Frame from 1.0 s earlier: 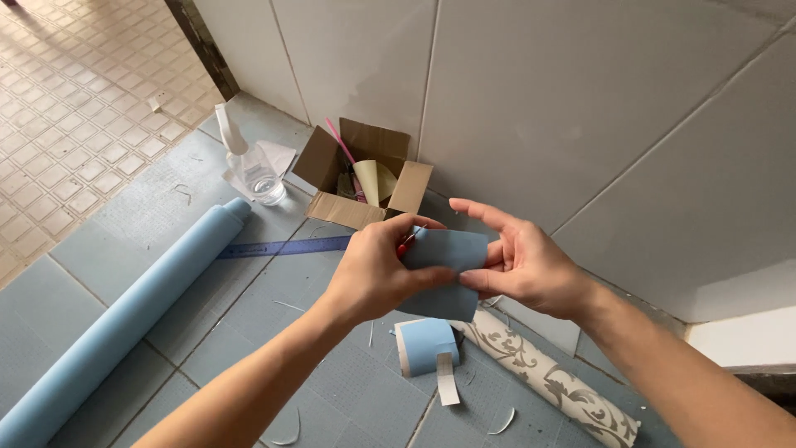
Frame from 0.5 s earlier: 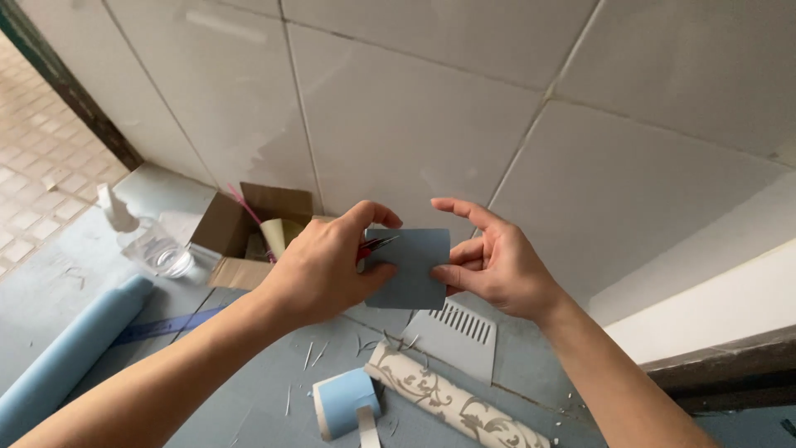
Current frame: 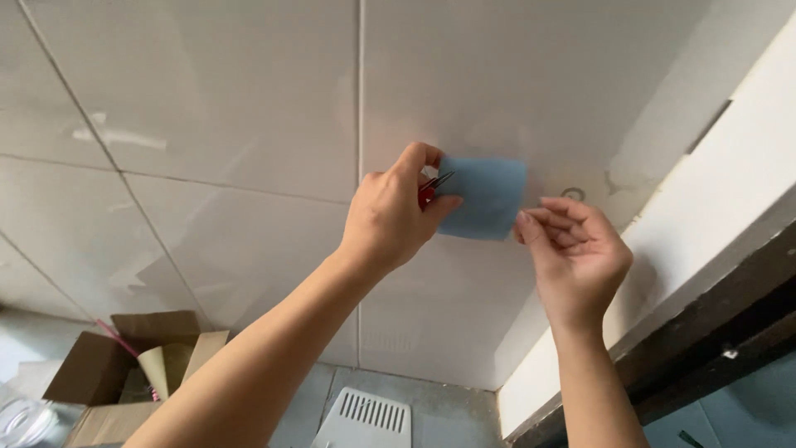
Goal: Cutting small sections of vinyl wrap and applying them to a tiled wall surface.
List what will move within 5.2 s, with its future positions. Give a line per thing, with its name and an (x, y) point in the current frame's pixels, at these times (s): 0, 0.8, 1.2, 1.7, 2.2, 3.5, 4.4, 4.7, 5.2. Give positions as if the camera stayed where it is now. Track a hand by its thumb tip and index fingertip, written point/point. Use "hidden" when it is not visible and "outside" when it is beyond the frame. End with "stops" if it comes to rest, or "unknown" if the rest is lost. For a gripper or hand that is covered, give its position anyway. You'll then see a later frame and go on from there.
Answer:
small blue vinyl piece: (480, 198) (500, 184) (502, 184) (501, 185) (504, 182) (328, 307) hidden hidden hidden
red-handled snips: (430, 188) (447, 175) (434, 173) (429, 159) (447, 163) (289, 287) hidden hidden (457, 225)
left hand: (445, 203)/(434, 170) (471, 200)/(450, 166) (462, 198)/(435, 168) (456, 193)/(428, 162) (472, 193)/(439, 162) (302, 323)/(306, 288) unknown
right hand: (520, 219)/(544, 201) (450, 257)/(490, 206) (449, 247)/(497, 197) (448, 246)/(497, 199) (439, 244)/(491, 193) (516, 216)/(575, 165) (578, 189)/(593, 158) (570, 196)/(574, 163) (564, 193)/(567, 182)

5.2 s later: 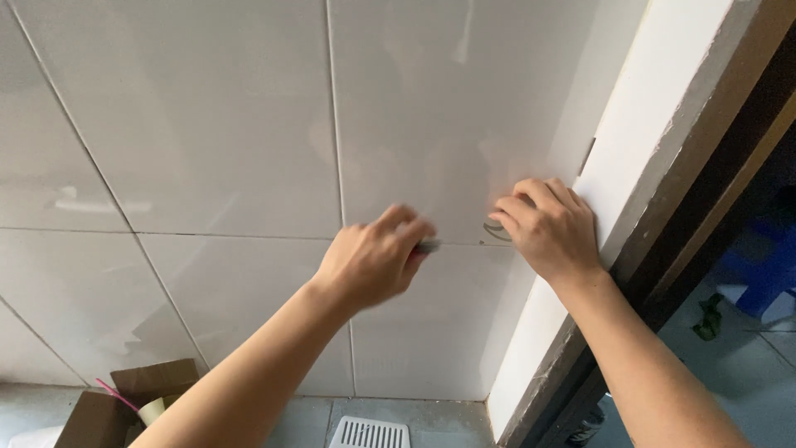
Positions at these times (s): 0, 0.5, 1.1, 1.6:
red-handled snips: (422, 248) (473, 231) (492, 230) (485, 212)
left hand: (414, 262)/(417, 241) (474, 229)/(481, 193) (483, 224)/(492, 202) (478, 211)/(482, 203)
right hand: (503, 213)/(503, 204) (503, 230)/(519, 204) (506, 240)/(547, 196) (502, 239)/(534, 197)

